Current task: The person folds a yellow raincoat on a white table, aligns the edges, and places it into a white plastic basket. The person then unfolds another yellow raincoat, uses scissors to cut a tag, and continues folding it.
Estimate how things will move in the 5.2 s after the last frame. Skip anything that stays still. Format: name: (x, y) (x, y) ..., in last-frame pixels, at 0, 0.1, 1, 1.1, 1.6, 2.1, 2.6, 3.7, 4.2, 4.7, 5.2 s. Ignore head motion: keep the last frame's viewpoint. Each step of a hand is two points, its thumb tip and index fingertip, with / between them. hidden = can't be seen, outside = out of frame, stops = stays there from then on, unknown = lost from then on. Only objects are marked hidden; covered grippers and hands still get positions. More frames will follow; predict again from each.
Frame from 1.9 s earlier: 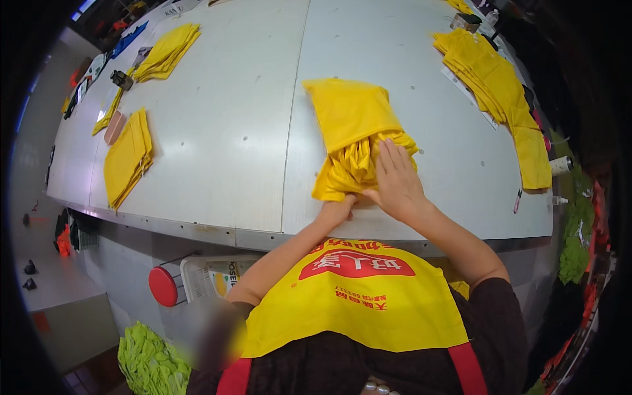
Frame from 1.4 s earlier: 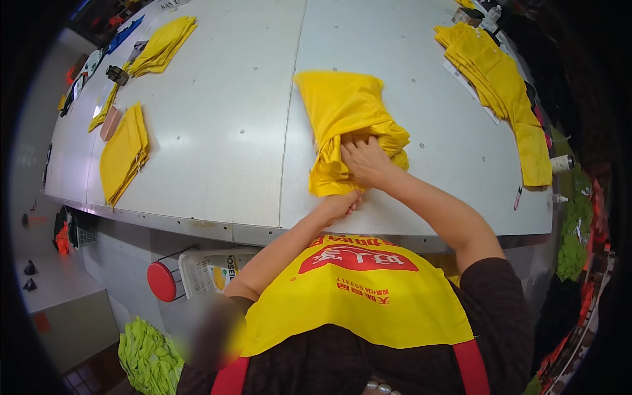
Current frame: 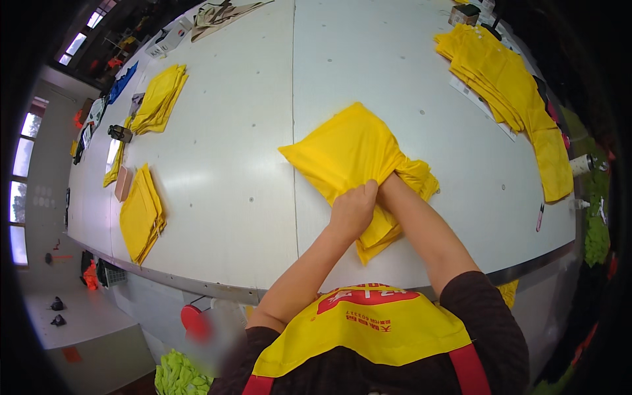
folded yellow raincoat in pouch: (355, 166) (356, 165) (353, 166) (358, 168) (369, 179) (373, 183) (363, 182) (363, 195) (357, 205) (359, 196) (370, 206)
left hand: (369, 196)/(369, 194) (375, 203)/(372, 202) (369, 205)/(377, 186) (360, 207)/(366, 182) (346, 215)/(350, 188) (343, 209)/(339, 184) (350, 243)/(351, 235) (344, 264)/(346, 256) (393, 264)/(388, 262) (396, 267)/(394, 264) (361, 271)/(344, 262)
right hand: (348, 158)/(349, 136) (347, 154)/(349, 134) (357, 184)/(351, 161) (369, 194)/(361, 174) (382, 208)/(389, 181) (396, 243)/(383, 214) (381, 215)/(380, 202) (351, 240)/(339, 239) (350, 235)/(338, 210) (381, 245)/(378, 238) (394, 275)/(388, 266)

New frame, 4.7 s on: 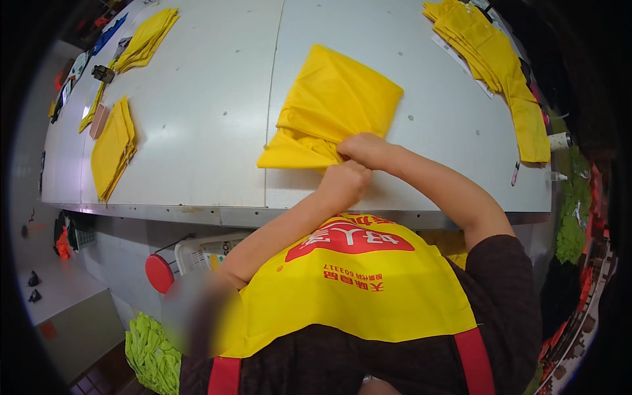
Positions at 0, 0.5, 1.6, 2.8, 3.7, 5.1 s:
folded yellow raincoat in pouch: (334, 109) (344, 125) (342, 129) (349, 141) (353, 143) (315, 173)
left hand: (369, 183)/(366, 180) (331, 190)/(314, 182) (341, 179)/(336, 175) (366, 182)/(363, 180) (298, 159)/(319, 162) (278, 240)/(264, 239)
right hand: (353, 163)/(350, 157) (366, 198)/(360, 188) (362, 176)/(369, 172) (396, 180)/(404, 185) (295, 194)/(301, 195) (357, 189)/(353, 170)

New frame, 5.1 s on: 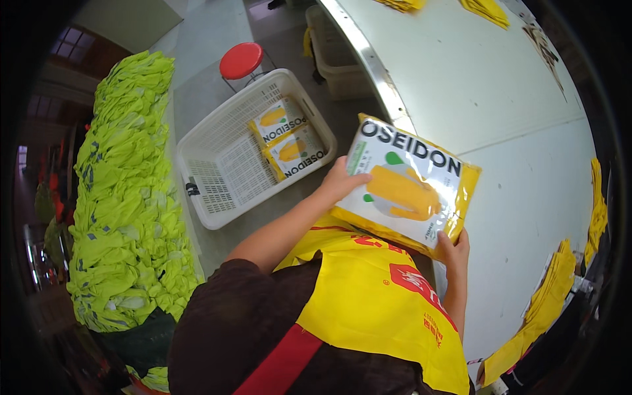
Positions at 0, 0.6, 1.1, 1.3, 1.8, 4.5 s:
folded yellow raincoat in pouch: (407, 186) (268, 175) (237, 159) (237, 159) hidden hidden
yellow hooded raincoat: hidden hidden hidden hidden (380, 338) outside
left hand: (369, 176)/(356, 161) (214, 178)/(213, 179) (266, 216)/(266, 213) (284, 223)/(287, 219) (354, 227)/(362, 222) outside
right hand: (442, 232)/(451, 221) (260, 161)/(272, 146) (288, 201)/(297, 192) (343, 258)/(354, 255) (328, 289)/(333, 289) unknown

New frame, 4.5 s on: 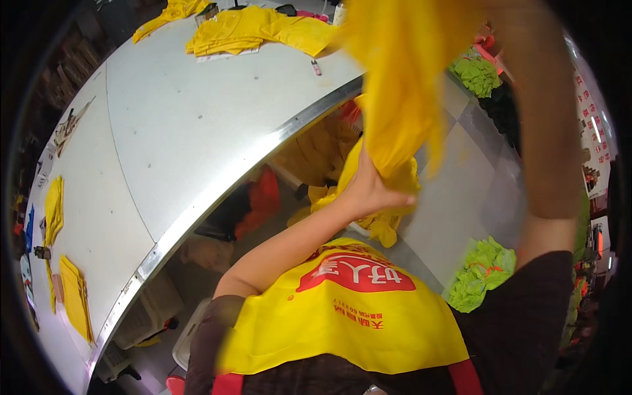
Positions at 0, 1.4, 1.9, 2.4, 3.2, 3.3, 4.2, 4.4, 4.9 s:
yellow hooded raincoat: (400, 99) (119, 271) (102, 286) (140, 294) (115, 182) (88, 141) (168, 169) (163, 176) (165, 165)
left hand: (400, 183)/(391, 151) (80, 290)/(75, 266) (116, 320)/(96, 292) (126, 299)/(117, 265) (65, 306)/(52, 297) unknown

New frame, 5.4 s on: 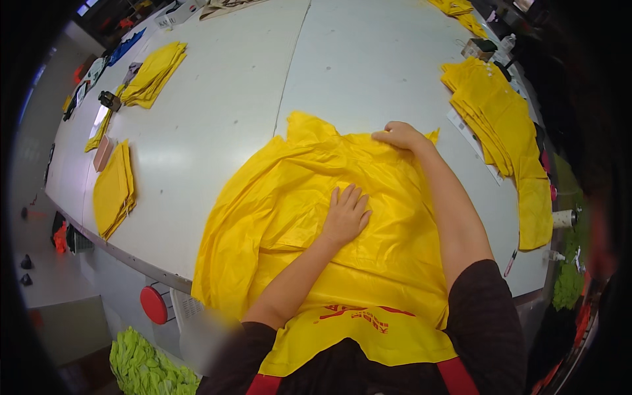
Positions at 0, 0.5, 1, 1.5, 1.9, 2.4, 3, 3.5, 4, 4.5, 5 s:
yellow hooded raincoat: (326, 217) (340, 243) (344, 249) (347, 239) (347, 245) (347, 252) (353, 259) (351, 262) (348, 247) (353, 251) (346, 235)
left hand: (368, 212)/(367, 196) (376, 217)/(376, 194) (376, 223)/(372, 197) (371, 194)/(372, 178) (346, 282)/(351, 271) (330, 280)/(330, 286) (284, 253)/(286, 240) (285, 219)/(277, 209) (359, 269)/(367, 246) (329, 297)/(338, 290) (368, 259)/(367, 229)
right hand: (381, 132)/(390, 124) (381, 276)/(377, 261) (392, 189)/(402, 183) (422, 233)/(420, 227) (427, 258)/(423, 254) (354, 277)/(352, 267) (403, 278)/(396, 268) (420, 257)/(427, 254) (404, 241)/(414, 241) (412, 236)/(424, 232) (389, 173)/(399, 152)

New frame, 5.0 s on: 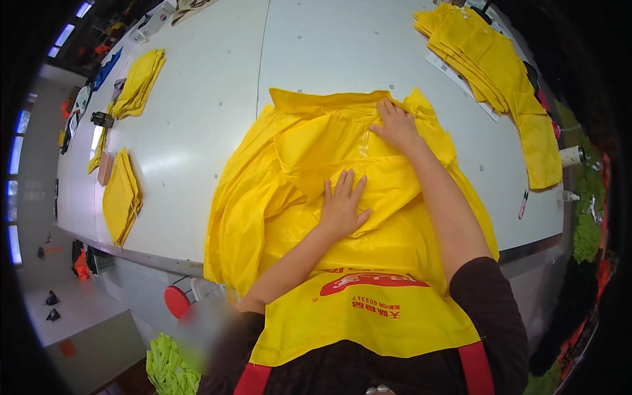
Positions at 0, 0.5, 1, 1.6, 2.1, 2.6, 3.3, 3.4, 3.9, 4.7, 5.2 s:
yellow hooded raincoat: (344, 190) (365, 183) (371, 181) (376, 183) (385, 184) (384, 186) (378, 184) (378, 185) (378, 183) (378, 184) (365, 183)
pink thread scissors: (523, 204) (523, 204) (523, 204) (523, 204) (523, 204) (519, 186) (439, 151) (438, 153) (437, 150) (436, 144) (458, 132)
left hand: (369, 211)/(363, 180) (368, 212)/(362, 180) (367, 211)/(361, 181) (421, 142)/(419, 122) (423, 129)/(422, 129) (421, 122)/(422, 125) (415, 125)/(422, 133) (416, 125)/(422, 133) (416, 124)/(422, 133) (422, 128)/(425, 140) (388, 100)/(391, 102)
right hand: (377, 123)/(383, 101) (443, 138)/(453, 135) (451, 130)/(447, 126) (440, 136)/(435, 130) (503, 171)/(516, 171) (519, 192)/(516, 188) (441, 144)/(428, 157) (440, 145)/(428, 158) (439, 144)/(427, 157) (438, 143)/(430, 154) (445, 141)/(449, 145)

